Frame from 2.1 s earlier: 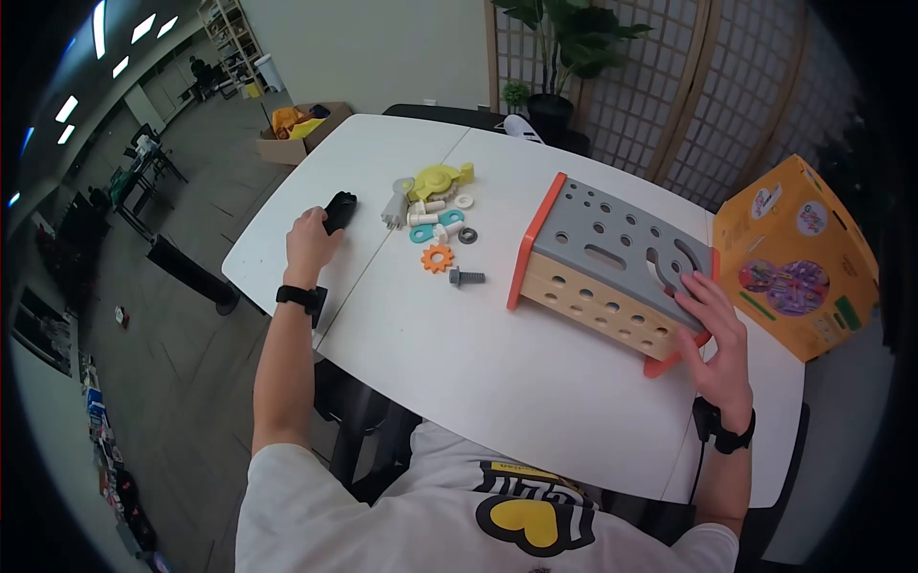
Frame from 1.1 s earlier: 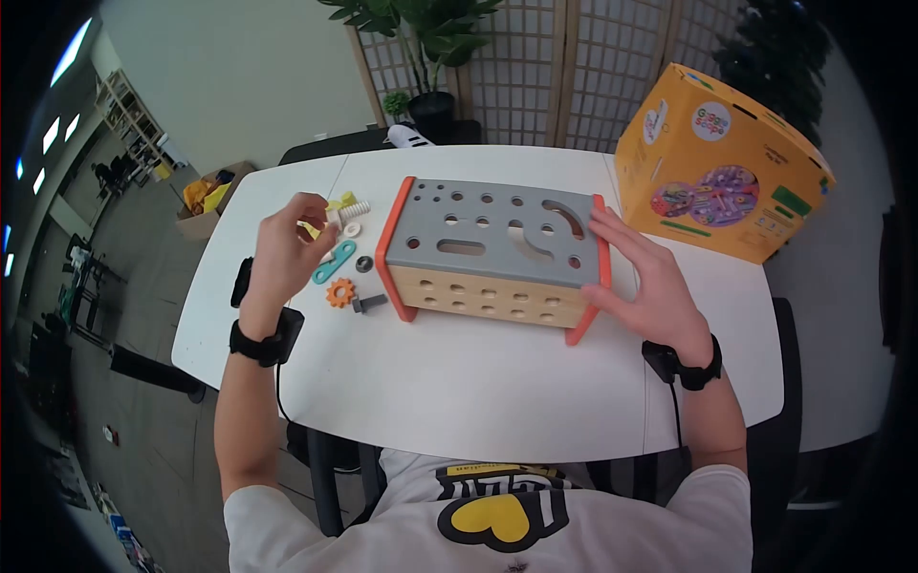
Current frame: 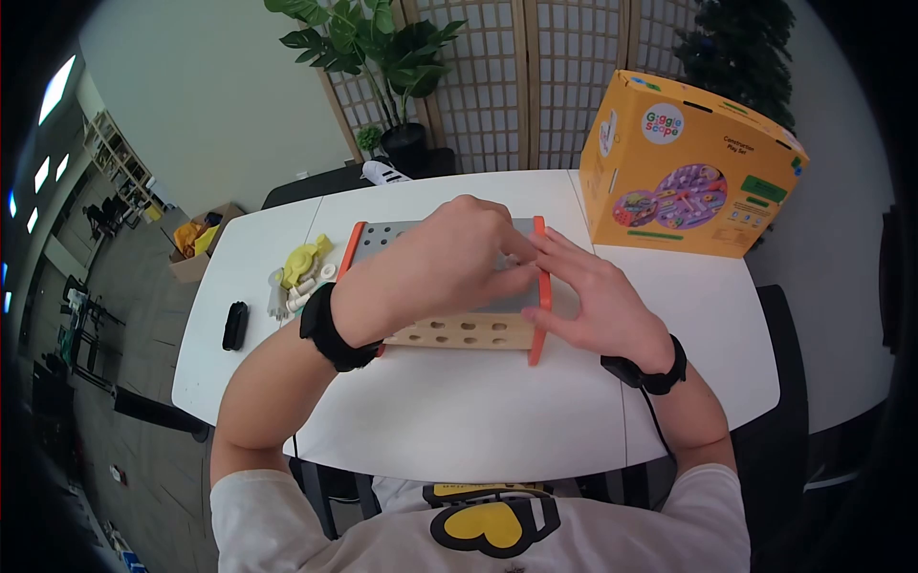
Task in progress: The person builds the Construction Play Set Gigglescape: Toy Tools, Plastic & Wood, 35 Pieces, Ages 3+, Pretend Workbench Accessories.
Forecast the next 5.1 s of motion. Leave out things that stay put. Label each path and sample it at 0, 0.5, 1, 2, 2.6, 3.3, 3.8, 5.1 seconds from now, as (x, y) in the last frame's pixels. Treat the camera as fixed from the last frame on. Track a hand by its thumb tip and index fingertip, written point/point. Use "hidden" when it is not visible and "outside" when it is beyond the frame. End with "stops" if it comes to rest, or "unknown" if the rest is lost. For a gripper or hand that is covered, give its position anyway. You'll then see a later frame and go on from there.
white toy bolt: (509, 262) (516, 265) (519, 265) hidden (521, 284) stops
left hand: (511, 272)/(525, 259) (519, 262)/(538, 251) (511, 273)/(514, 256) (512, 267)/(519, 259) (506, 274)/(515, 264) (507, 298)/(523, 277) (516, 286)/(519, 273) (522, 289)/(531, 283)

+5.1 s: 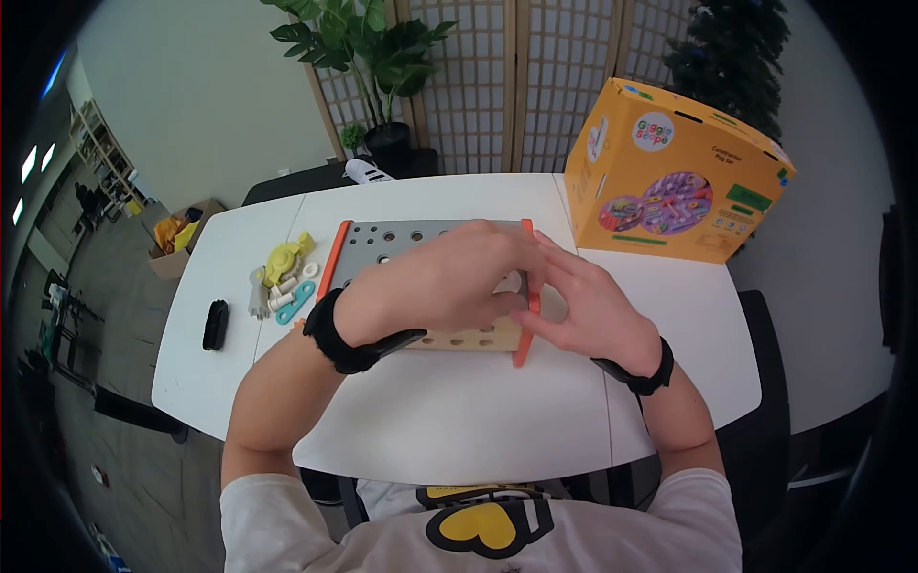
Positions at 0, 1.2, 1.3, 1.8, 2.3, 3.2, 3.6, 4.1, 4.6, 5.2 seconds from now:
wooden toy workbench with orange ends: (430, 289) (430, 289) (430, 289) (430, 289) (430, 289) (430, 289) (430, 289) (412, 288) (399, 294) (397, 293)
white toy bolt: (508, 284) (509, 287) (509, 287) (509, 287) (504, 289) hidden hidden (504, 292) (494, 298) (481, 301)
gray toy bolt: hidden hidden hidden hidden hidden hidden hidden (322, 342) (322, 342) (352, 338)
left hand: (514, 292)/(524, 286) (512, 280)/(514, 269) (504, 280)/(502, 272) (514, 281)/(520, 270) (515, 300)/(519, 293) (504, 289)/(497, 281) (487, 300)/(510, 292) (458, 312)/(467, 289) (297, 298)/(294, 292) (346, 363)/(347, 338)
right hand: (518, 316)/(522, 264) (518, 317)/(522, 262) (518, 317)/(522, 261) (519, 316)/(523, 261) (519, 317)/(521, 261) (519, 315)/(523, 261) (520, 316)/(523, 260) (536, 346)/(518, 267) (517, 357)/(520, 277) (502, 359)/(510, 283)

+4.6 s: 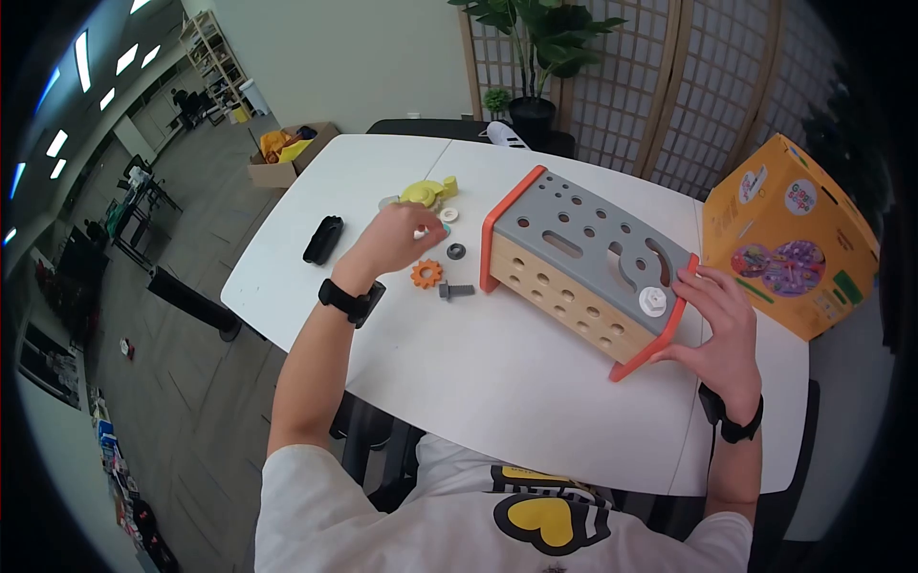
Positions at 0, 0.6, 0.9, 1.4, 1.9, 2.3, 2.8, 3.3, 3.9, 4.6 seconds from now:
wooden toy workbench with orange ends: (585, 268) (585, 266) (586, 268) (591, 264) (604, 280) (618, 278) (612, 284) (621, 290) (610, 281) (609, 294)
white toy bolt: (653, 301) (641, 299) (640, 299) (641, 295) (679, 297) (693, 275) (649, 192) (627, 211) (601, 233) (588, 253)
gray toy bolt: (456, 289) (501, 296) (563, 313) (585, 305) (628, 333) (655, 319) (649, 234) (624, 223) (579, 240) (566, 267)
gray toy nut: (456, 251) (456, 251) (456, 251) (456, 251) (456, 251) (456, 251) (456, 251) (456, 251) (456, 251) (508, 240)
left hand: (442, 238)/(438, 232) (488, 320)/(496, 295) (554, 340)/(560, 311) (590, 321)/(586, 267) (549, 362)/(581, 317) (531, 334)/(569, 323) (527, 333)/(560, 289) (555, 321)/(552, 270) (542, 338)/(540, 306) (454, 257)/(456, 253)
right hand: (653, 363)/(681, 289) (641, 361)/(674, 292) (640, 362)/(674, 292) (638, 354)/(673, 292) (681, 336)/(702, 266) (669, 354)/(667, 324) (704, 298)/(699, 273) (711, 211)/(701, 212) (640, 176)/(639, 167) (608, 189)/(602, 177)

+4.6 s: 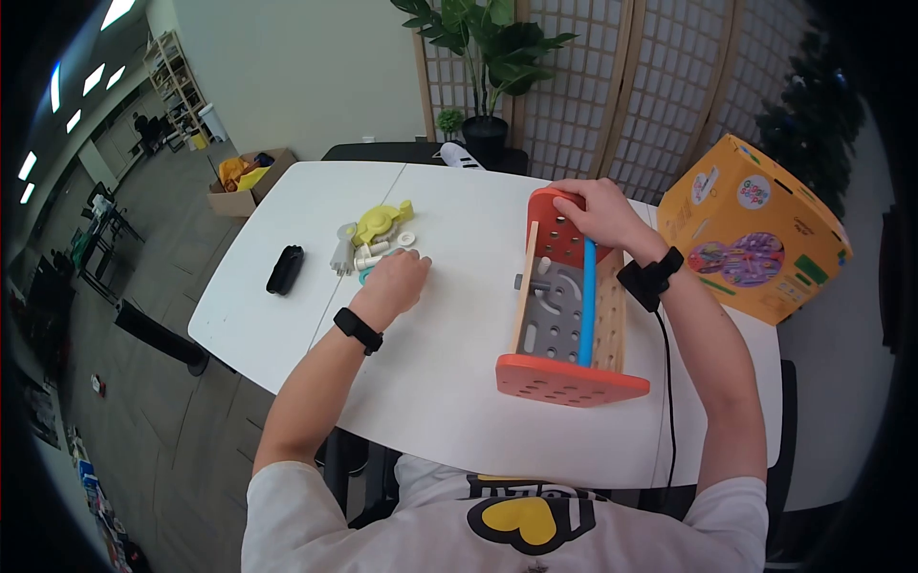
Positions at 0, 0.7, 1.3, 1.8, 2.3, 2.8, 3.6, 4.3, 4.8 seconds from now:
gray toy bolt: (524, 282) (528, 283) (533, 284) (535, 284) stops
gray toy nut: (468, 261) (545, 240) (591, 220) (577, 289) (556, 288) stops
left hand: (414, 280)/(415, 276) (543, 258)/(535, 241) (557, 245)/(548, 224) (529, 275)/(510, 268) (526, 278)/(513, 274) (533, 277)/(518, 280) stops
right hand: (560, 204)/(554, 192) (574, 240)/(560, 212) (600, 226)/(598, 208) (579, 292)/(579, 275) (556, 289)/(561, 283) (554, 283)/(558, 283) (550, 276)/(554, 293) (553, 284)/(554, 292) (554, 287)/(557, 286)

